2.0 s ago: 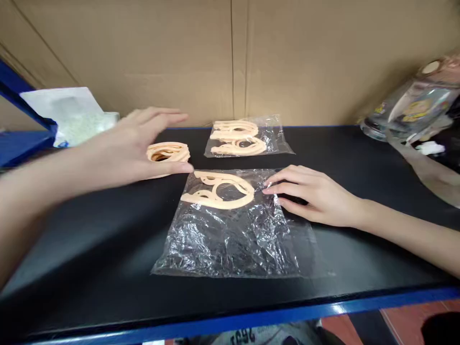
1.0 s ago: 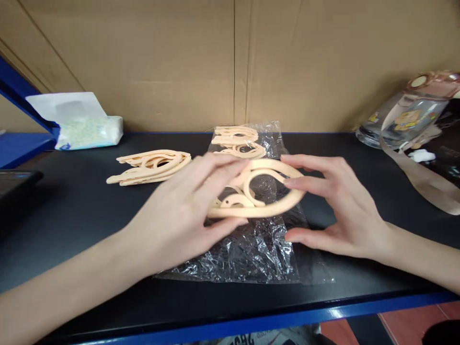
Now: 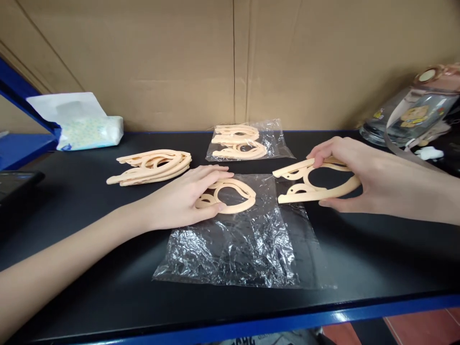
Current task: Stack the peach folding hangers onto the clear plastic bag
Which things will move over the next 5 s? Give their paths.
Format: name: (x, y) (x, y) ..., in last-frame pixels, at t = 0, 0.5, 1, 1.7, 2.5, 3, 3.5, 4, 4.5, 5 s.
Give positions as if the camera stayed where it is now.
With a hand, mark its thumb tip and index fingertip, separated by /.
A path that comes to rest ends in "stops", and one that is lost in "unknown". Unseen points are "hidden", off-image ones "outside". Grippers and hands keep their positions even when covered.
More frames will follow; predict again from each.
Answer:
peach folding hanger: (318, 182) (301, 205) (285, 225) (267, 228) (252, 229) (231, 229) (227, 228) (224, 222) (223, 222) (218, 218)
clear plastic bag: (237, 232) (241, 232) (244, 227) (245, 225) (246, 225) (245, 224) (244, 220) (246, 217) (244, 215) (241, 210)
left hand: (223, 203)/(234, 177) (229, 210)/(241, 184) (243, 270)/(261, 198) (247, 275)/(260, 205) (243, 259)/(259, 206) (244, 259)/(257, 204) (236, 249)/(257, 203) (248, 253)/(255, 198) (247, 252)/(255, 199) (227, 201)/(227, 161)

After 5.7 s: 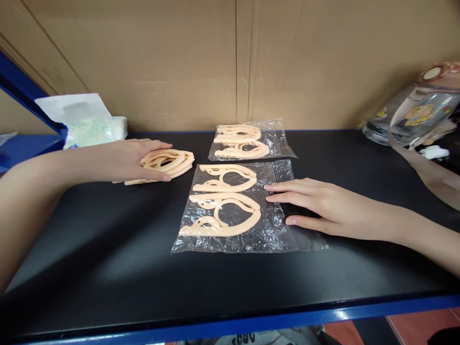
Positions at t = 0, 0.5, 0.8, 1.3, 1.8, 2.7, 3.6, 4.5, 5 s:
peach folding hanger: (160, 161) (156, 152) (201, 162) (249, 222) (266, 203) (285, 205) (307, 184) (287, 199) (276, 201)
clear plastic bag: (244, 208) (244, 208) (244, 208) (244, 208) (244, 208) (244, 208) (246, 216) (247, 228) (248, 230)
left hand: (179, 166)/(171, 146) (175, 156)/(167, 138) (215, 174)/(207, 134) (261, 249)/(266, 199) (250, 222)/(257, 180) (251, 226)/(253, 176) (222, 188)/(232, 176) (234, 198)/(238, 182) (241, 205)/(242, 181)
right hand: (285, 222)/(265, 202) (286, 221)/(265, 202) (287, 220)/(264, 190) (288, 212)/(269, 188) (288, 195)/(279, 180) (287, 222)/(273, 190) (303, 203)/(288, 172) (287, 226)/(274, 191) (279, 225)/(267, 191)

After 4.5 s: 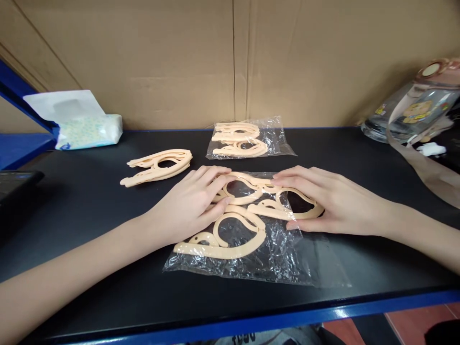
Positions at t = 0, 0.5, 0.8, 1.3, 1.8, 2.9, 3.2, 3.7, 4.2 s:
peach folding hanger: (286, 199) (274, 201) (272, 200) (265, 204) (251, 200) (243, 194) (242, 194) (235, 195) (231, 195)
left hand: (232, 197)/(236, 181) (240, 205)/(240, 180) (243, 211)/(248, 181) (243, 211)/(249, 186) (246, 225)/(249, 187) (243, 218)/(243, 181) stops
right hand: (286, 226)/(273, 190) (278, 224)/(266, 190) (279, 227)/(263, 190) (294, 227)/(268, 187) (283, 214)/(269, 176) (286, 191)/(275, 177) (286, 194)/(273, 173) (284, 212)/(263, 186) (283, 216)/(260, 186)

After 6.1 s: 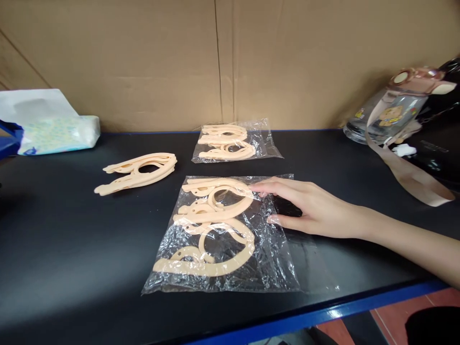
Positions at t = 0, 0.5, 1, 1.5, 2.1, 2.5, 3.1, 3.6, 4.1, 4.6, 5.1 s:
peach folding hanger: (139, 170) (139, 170) (139, 170) (139, 170) (139, 170) (140, 168) (141, 167) (215, 175) (246, 210) (249, 215) (324, 170)
right hand: (270, 218)/(246, 192) (270, 220)/(245, 193) (271, 219)/(246, 183) (271, 219)/(246, 187) (269, 218)/(245, 185) (271, 216)/(247, 186) (273, 210)/(247, 185) (294, 185)/(274, 187) (270, 237)/(263, 217) (255, 233)/(255, 215) (320, 184)/(319, 157)

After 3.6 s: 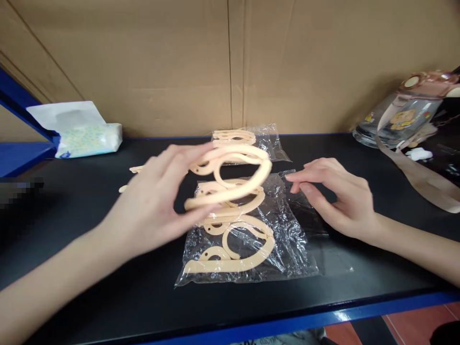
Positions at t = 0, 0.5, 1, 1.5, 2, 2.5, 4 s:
peach folding hanger: (229, 175) (257, 209) (260, 214) (332, 172) hidden hidden (232, 237)
left hand: (218, 204)/(212, 149) (248, 241)/(247, 191) (253, 247)/(255, 193) (232, 222)/(244, 185) (226, 300)/(254, 200) (232, 290)/(250, 202) (234, 268)/(249, 197)
right hand: (303, 186)/(284, 187) (281, 235)/(274, 215) (266, 231)/(265, 214) (328, 186)/(327, 160) unknown

